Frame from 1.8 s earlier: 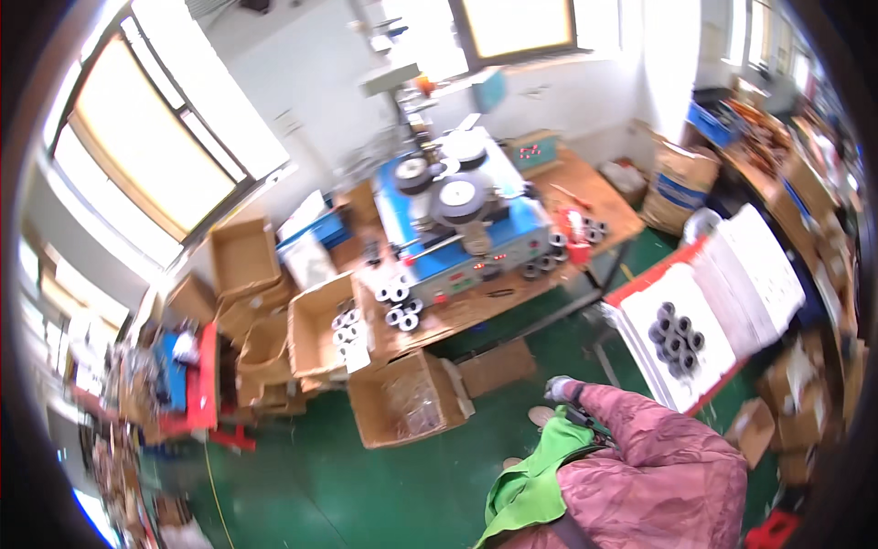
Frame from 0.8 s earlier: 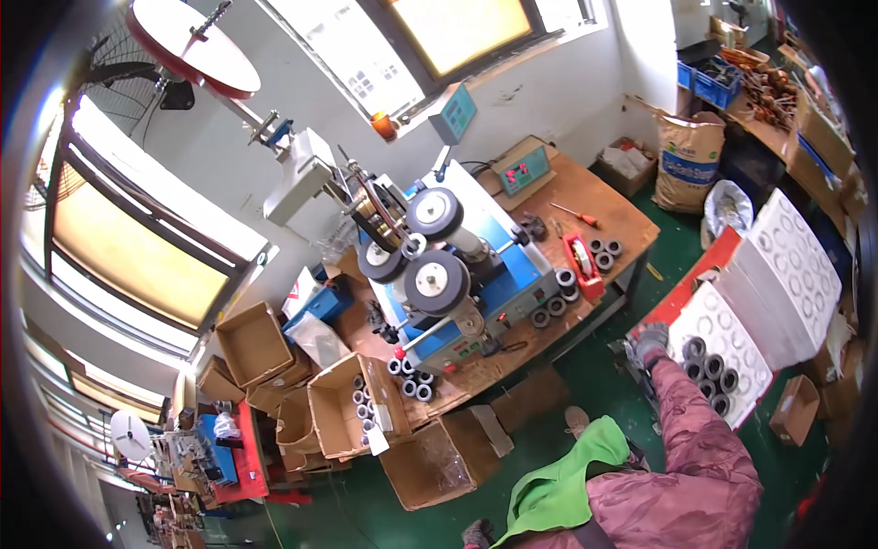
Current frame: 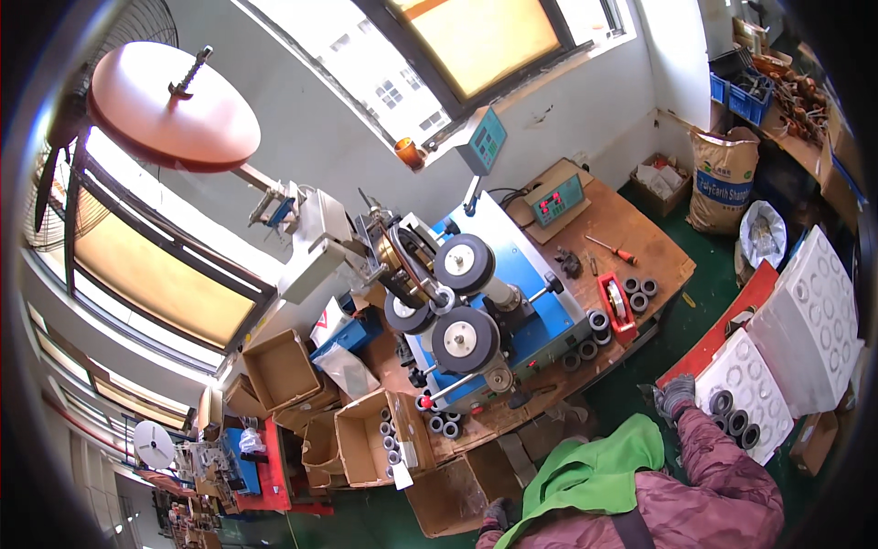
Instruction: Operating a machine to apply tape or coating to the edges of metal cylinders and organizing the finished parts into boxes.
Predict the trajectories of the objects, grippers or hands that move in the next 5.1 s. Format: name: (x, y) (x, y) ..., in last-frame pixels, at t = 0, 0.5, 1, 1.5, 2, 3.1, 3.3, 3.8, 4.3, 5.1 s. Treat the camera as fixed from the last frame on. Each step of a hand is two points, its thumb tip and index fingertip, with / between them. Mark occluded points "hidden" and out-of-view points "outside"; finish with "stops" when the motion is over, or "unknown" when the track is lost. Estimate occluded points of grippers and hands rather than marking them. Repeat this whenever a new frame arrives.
left hand: (509, 503)/(509, 498) (505, 481)/(509, 479) (523, 514)/(519, 509) (520, 483)/(517, 479) (524, 497)/(521, 493) (518, 478)/(517, 476) (520, 494)/(519, 494) (523, 492)/(523, 494) (515, 471)/(520, 472) (516, 493)/(518, 498)

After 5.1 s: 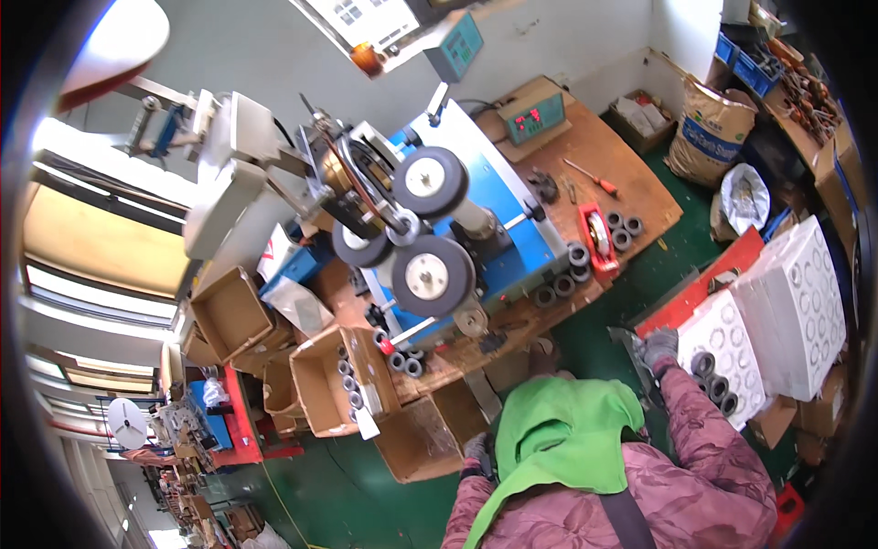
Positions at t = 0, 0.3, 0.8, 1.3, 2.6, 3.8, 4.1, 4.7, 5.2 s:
left hand: (486, 434)/(488, 439) (483, 412)/(485, 414) (484, 439)/(484, 435) (488, 428)/(492, 431) (494, 432)/(495, 429) (487, 448)/(487, 449) (484, 452)/(485, 453) (461, 438)/(460, 439) (471, 422)/(467, 422)
right hand: (636, 343)/(646, 346) (638, 343)/(650, 342) (637, 340)/(647, 340) (639, 341)/(650, 340) (636, 339)/(646, 337) (637, 339)/(649, 333) (633, 338)/(645, 330) (578, 374)/(587, 369) (636, 347)/(643, 343)

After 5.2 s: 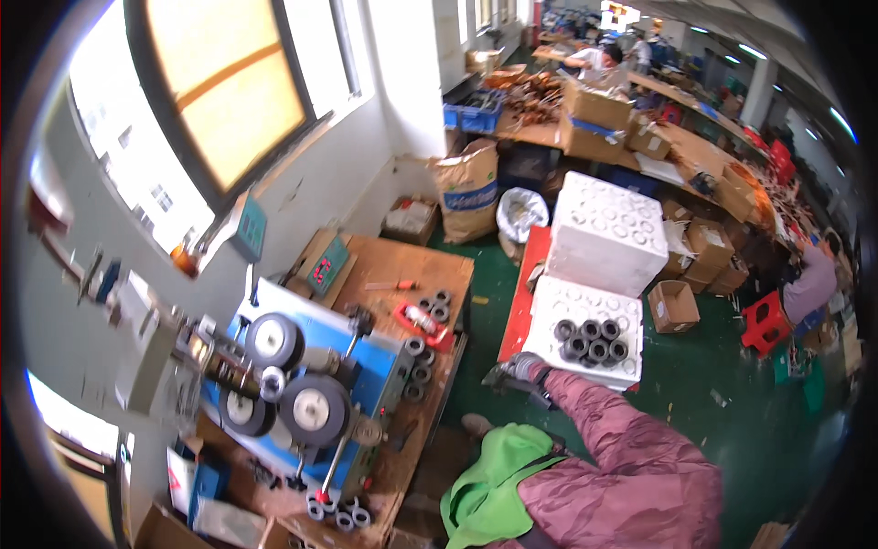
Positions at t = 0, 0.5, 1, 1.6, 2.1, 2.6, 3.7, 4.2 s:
left hand: (450, 531)/(447, 534) (446, 517)/(443, 517) (407, 488)/(411, 483) (392, 474)/(397, 466) (379, 474)/(382, 468) (374, 478)/(375, 473) stops
right hand: (508, 370)/(511, 365) (505, 361)/(507, 362) (503, 355)/(508, 354) (520, 365)/(528, 359) (515, 361)/(524, 357) (514, 362)/(520, 359) (503, 362)/(508, 358) (459, 334)/(464, 330)

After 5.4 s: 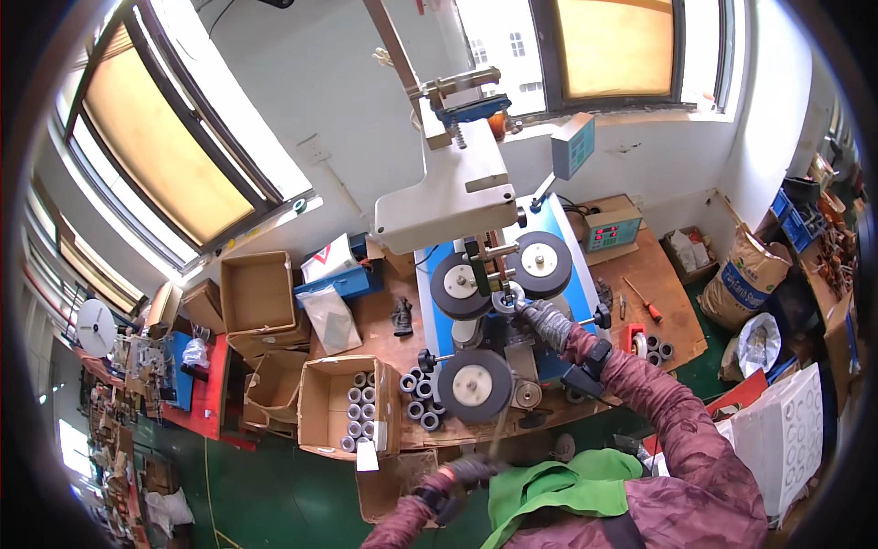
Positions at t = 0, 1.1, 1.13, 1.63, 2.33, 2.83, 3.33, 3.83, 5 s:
white tape-wrapped metal ring: (508, 296) (510, 305) (515, 308) (548, 340) hidden hidden hidden hidden hidden
dark metal ring: hidden hidden hidden hidden hidden hidden (689, 498) (534, 363) (511, 303)
left hand: (500, 470)/(492, 473) (507, 301)/(516, 298) (511, 307)/(518, 303) (547, 345)/(540, 339) (476, 459)/(476, 459) (447, 420)/(442, 418) (430, 427)/(428, 424) (400, 420)/(403, 416) (513, 330)/(520, 313)
right hand: (517, 305)/(512, 319) (507, 290)/(506, 283) (513, 296)/(514, 290) (525, 323)/(523, 325) (612, 439)/(608, 450) (652, 490)/(657, 488) (670, 501)/(696, 485) (535, 378)/(538, 346) (522, 312)/(518, 283)

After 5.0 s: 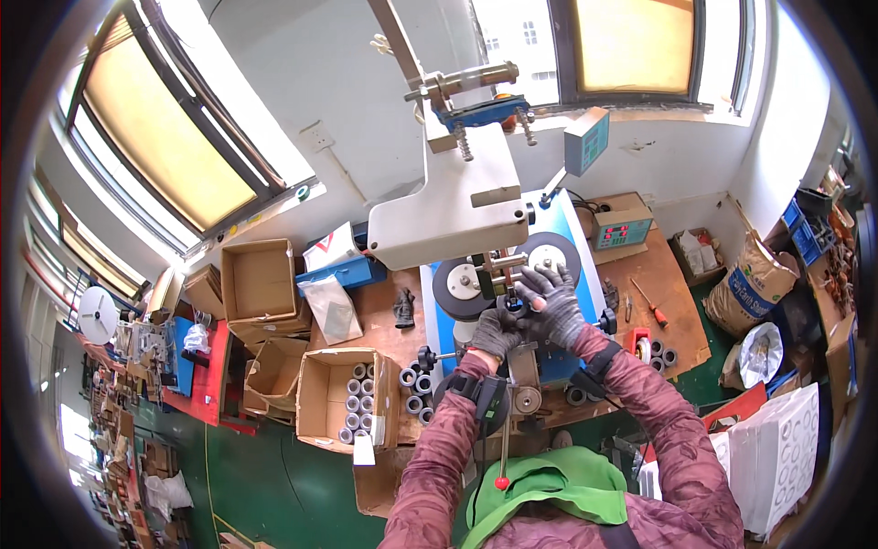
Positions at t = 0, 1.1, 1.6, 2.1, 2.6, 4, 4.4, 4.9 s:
black roller on swing arm with red-knob lever: (472, 404) (510, 358) (516, 349) stops
left hand: (514, 330)/(522, 313) (444, 391)/(448, 402) (440, 375)/(442, 376) (449, 374)/(448, 372) (432, 386)/(424, 373) (503, 347)/(501, 337) (504, 331)/(500, 324) (498, 317)/(494, 306)
right hand: (524, 315)/(521, 284) (531, 315)/(515, 295) (575, 311)/(574, 287) (668, 349)/(668, 340) (577, 215)/(570, 198) (545, 402)/(542, 392) (562, 390)/(559, 382) (524, 278)/(521, 281)

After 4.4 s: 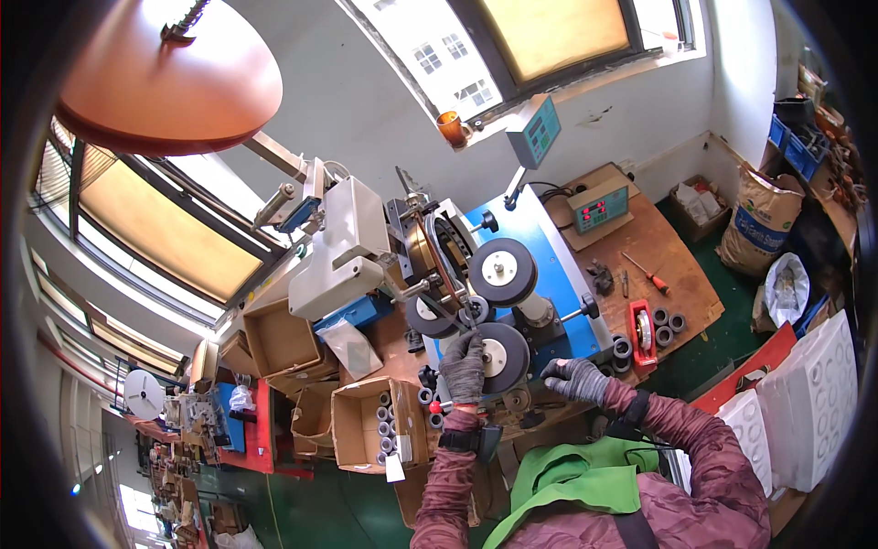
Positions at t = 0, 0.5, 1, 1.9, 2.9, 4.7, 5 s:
left hand: (476, 338)/(474, 333) (471, 326)/(466, 317) (481, 360)/(465, 347) (593, 420)/(578, 404) (475, 498)/(477, 500) (482, 488)/(484, 488) (482, 477)/(483, 478)
right hand: (549, 383)/(546, 375) (485, 287)/(486, 289) (477, 289)/(474, 286) (497, 283)/(489, 266) (485, 297)/(479, 283) (472, 298)/(468, 289) (483, 296)/(486, 284)

